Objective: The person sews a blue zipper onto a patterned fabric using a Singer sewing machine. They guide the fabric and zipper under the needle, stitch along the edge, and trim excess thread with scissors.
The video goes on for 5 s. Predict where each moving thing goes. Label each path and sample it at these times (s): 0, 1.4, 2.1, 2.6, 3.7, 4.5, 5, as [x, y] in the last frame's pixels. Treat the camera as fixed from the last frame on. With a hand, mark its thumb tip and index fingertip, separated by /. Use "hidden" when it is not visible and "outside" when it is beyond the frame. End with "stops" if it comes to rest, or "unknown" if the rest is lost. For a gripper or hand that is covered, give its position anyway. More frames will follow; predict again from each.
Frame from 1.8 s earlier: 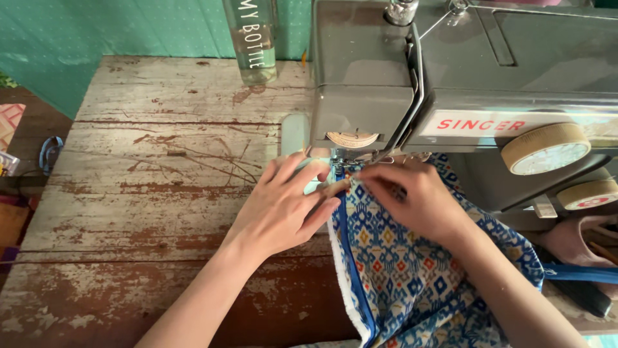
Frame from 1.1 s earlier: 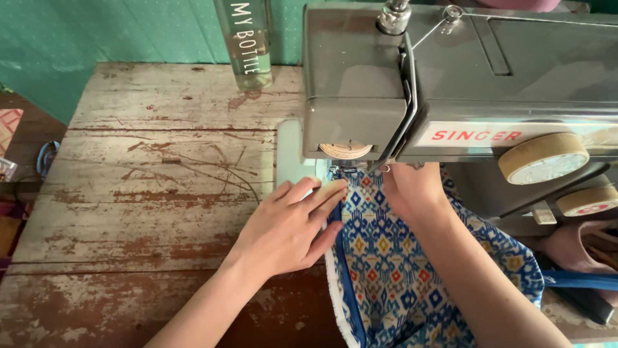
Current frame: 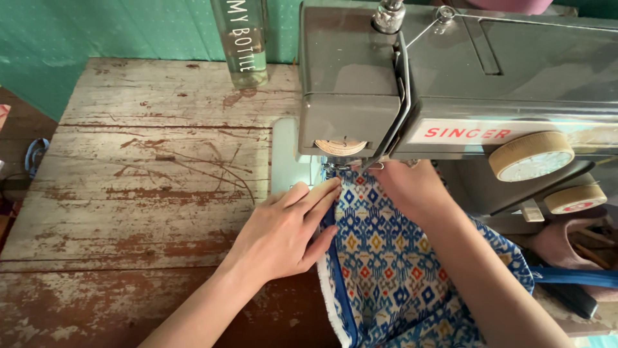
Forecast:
blue patterned fabric with zipper: [396, 256] [396, 258] [401, 267] [408, 267] [402, 267] [406, 263] [398, 261]
right hand: [370, 162]/[362, 161] [401, 156]/[387, 148] [455, 196]/[425, 188] [420, 155]/[401, 158] [404, 129]/[401, 122] [369, 181]/[357, 172] [374, 160]/[372, 153]

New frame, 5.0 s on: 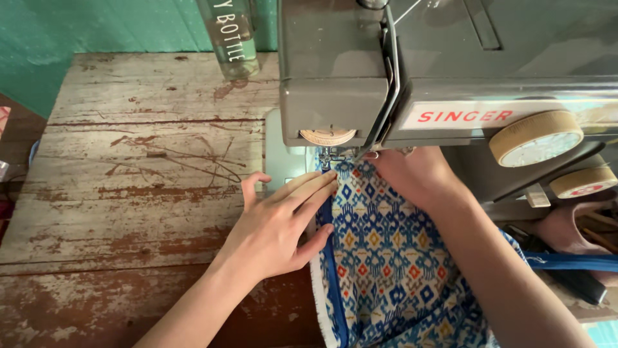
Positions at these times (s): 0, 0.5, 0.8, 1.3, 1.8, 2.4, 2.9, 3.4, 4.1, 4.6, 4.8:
left hand: [327, 226]/[328, 185] [325, 224]/[328, 185] [325, 227]/[326, 184] [326, 229]/[326, 185] [327, 230]/[329, 186] [329, 227]/[323, 198] [325, 229]/[323, 196] [324, 229]/[324, 187] stops
right hand: [369, 148]/[366, 141] [377, 128]/[374, 116] [376, 139]/[366, 136] [373, 155]/[365, 151] [405, 104]/[398, 95] [358, 150]/[354, 128] [353, 178]/[338, 161] stops

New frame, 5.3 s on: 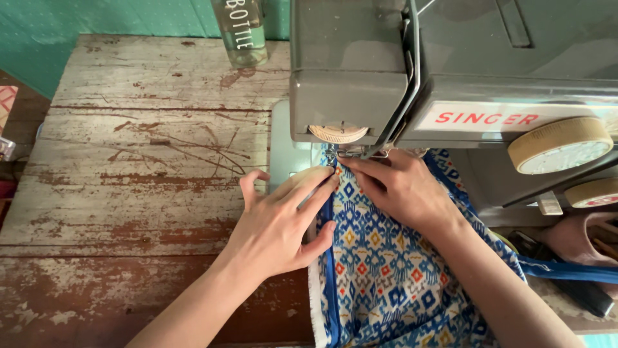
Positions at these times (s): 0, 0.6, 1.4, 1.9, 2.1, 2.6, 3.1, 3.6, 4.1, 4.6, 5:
left hand: [329, 224]/[329, 181] [330, 219]/[331, 177] [331, 214]/[330, 173] [324, 209]/[335, 174] [325, 212]/[336, 176] [320, 206]/[337, 171] [321, 208]/[338, 175] stops
right hand: [359, 175]/[343, 157] [360, 171]/[351, 155] [361, 165]/[357, 155] [362, 165]/[359, 155] [362, 163]/[358, 151] [364, 162]/[364, 154] [365, 160]/[369, 149] [365, 161]/[374, 154] [367, 158]/[378, 153] [371, 154]/[371, 141] [370, 153]/[372, 141]

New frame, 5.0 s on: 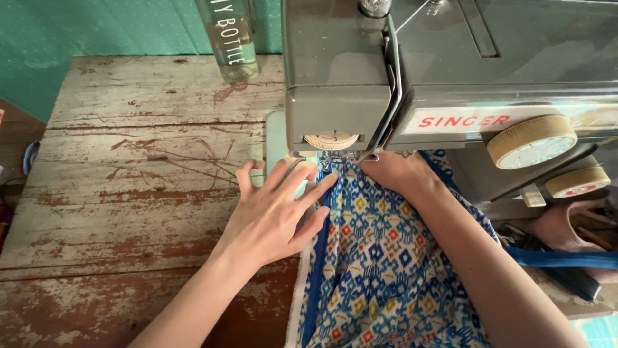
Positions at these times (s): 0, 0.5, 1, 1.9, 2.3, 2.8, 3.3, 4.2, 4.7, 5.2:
blue patterned fabric with zipper: [392, 247] [391, 247] [390, 248] [388, 246] [388, 249] [407, 256] [412, 257] [394, 249] stops
left hand: [321, 210]/[331, 177] [321, 210]/[331, 177] [322, 211]/[332, 176] [321, 212]/[331, 179] [317, 212]/[332, 178] [318, 218]/[331, 185] [323, 222]/[334, 189] [320, 236]/[334, 210] [321, 232]/[333, 206] [318, 225]/[332, 199]
right hand: [361, 156]/[362, 144] [355, 146]/[354, 131] [353, 143]/[355, 125] [353, 140]/[354, 111] [359, 146]/[352, 130] [354, 277]/[335, 240] [372, 268]/[353, 256] [360, 149]/[357, 139] [356, 136]/[354, 123] [346, 120]/[347, 93]

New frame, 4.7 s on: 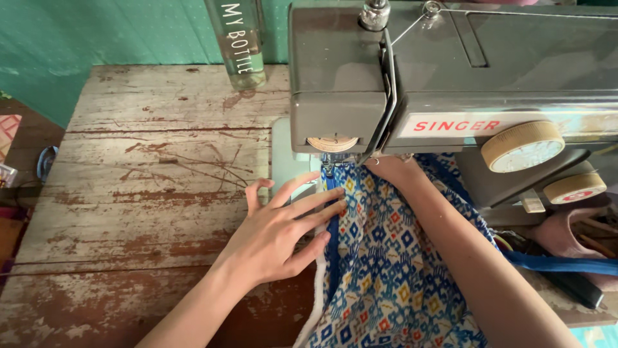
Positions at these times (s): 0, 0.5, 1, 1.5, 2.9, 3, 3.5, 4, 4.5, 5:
left hand: [324, 235]/[337, 210] [322, 228]/[336, 203] [323, 223]/[338, 195] [321, 219]/[339, 186] [324, 227]/[337, 205] [323, 229]/[336, 206] [323, 236]/[332, 215] [326, 232]/[330, 211] [324, 221]/[329, 200] [321, 216]/[337, 189]
right hand: [360, 142]/[357, 130] [350, 127]/[351, 101] [351, 126]/[353, 100] [351, 124]/[353, 99] [350, 123]/[351, 100] [350, 122]/[351, 99] [364, 143]/[364, 124] [363, 150]/[364, 126] [360, 139]/[362, 112] [358, 133]/[358, 109]

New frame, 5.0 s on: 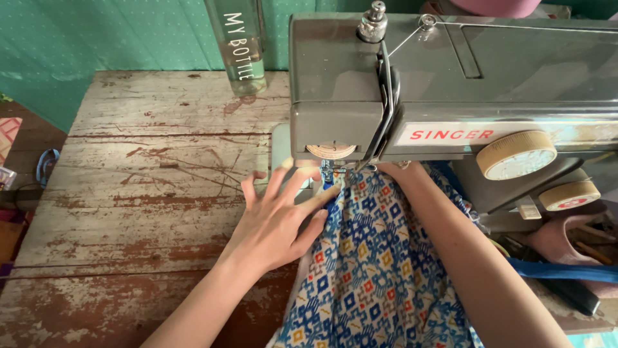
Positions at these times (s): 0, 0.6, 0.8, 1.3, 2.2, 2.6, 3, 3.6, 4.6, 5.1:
blue patterned fabric with zipper: [384, 253] [382, 254] [385, 254] [394, 267] [459, 290] [453, 276] [457, 271] [455, 268] [452, 264] [444, 257]
left hand: [320, 217]/[335, 190] [321, 213]/[333, 183] [321, 209]/[339, 182] [317, 210]/[335, 190] [326, 226]/[337, 195] [321, 237]/[335, 212] [325, 247]/[339, 225] [325, 249]/[341, 235] [316, 260]/[335, 225] [315, 255]/[333, 226]
right hand: [356, 135]/[357, 111] [357, 127]/[353, 109] [357, 130]/[351, 114] [437, 319]/[479, 274] [397, 254]/[375, 224] [379, 262]/[352, 250] [369, 255]/[358, 244] [356, 256]/[354, 218] [367, 223]/[353, 213] [365, 226]/[338, 203]

